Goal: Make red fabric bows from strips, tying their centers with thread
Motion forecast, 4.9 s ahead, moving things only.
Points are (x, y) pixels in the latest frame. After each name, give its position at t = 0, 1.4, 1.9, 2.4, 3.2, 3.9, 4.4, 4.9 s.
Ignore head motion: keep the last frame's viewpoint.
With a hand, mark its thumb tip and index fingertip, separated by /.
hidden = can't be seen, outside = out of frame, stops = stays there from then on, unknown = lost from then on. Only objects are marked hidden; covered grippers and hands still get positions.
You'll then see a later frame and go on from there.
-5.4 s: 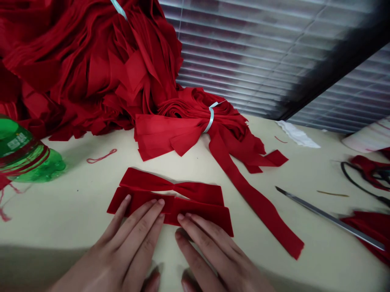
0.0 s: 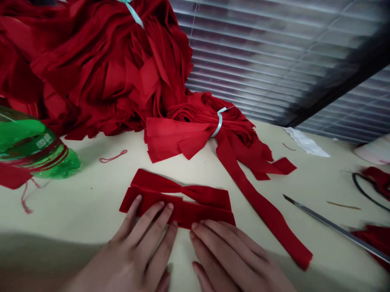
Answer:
left hand: (171, 261)/(178, 227) (169, 256)/(180, 229) (171, 259)/(173, 225) (172, 261)/(171, 221) (173, 262)/(172, 221) (173, 257)/(180, 231) (174, 262)/(180, 232) (172, 264)/(178, 236)
right hand: (211, 259)/(194, 247) (202, 238)/(179, 229) (198, 237)/(180, 231) (197, 239)/(181, 234) (198, 234)/(181, 230) (199, 239)/(182, 233) (199, 233)/(180, 230) (201, 228)/(181, 223)

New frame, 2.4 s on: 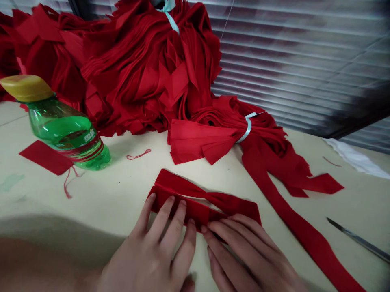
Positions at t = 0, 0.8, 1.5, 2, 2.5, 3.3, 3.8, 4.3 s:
left hand: (196, 269)/(195, 225) (197, 270)/(196, 226) (198, 265)/(205, 238) (200, 270)/(206, 239) (196, 272)/(203, 243) (197, 271)/(202, 249) (195, 269)/(204, 245) (194, 263)/(202, 242)
right hand: (226, 250)/(206, 241) (227, 245)/(207, 237) (227, 251)/(207, 240) (229, 244)/(206, 237) (235, 239)/(209, 230) (231, 236)/(207, 228) (231, 238)/(207, 234) (226, 239)/(202, 232)

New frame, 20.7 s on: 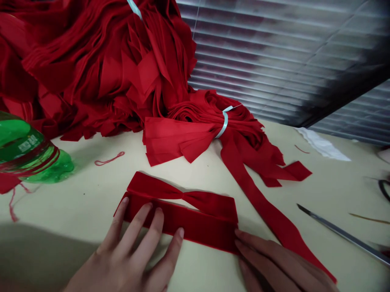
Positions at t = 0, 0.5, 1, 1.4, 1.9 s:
flat folded red fabric strip: (177, 220) (177, 220) (177, 221) (180, 230) (179, 220)
left hand: (169, 276)/(182, 236) (170, 283)/(180, 237) (175, 272)/(183, 232) (151, 254)/(180, 240) (179, 238)/(188, 239)

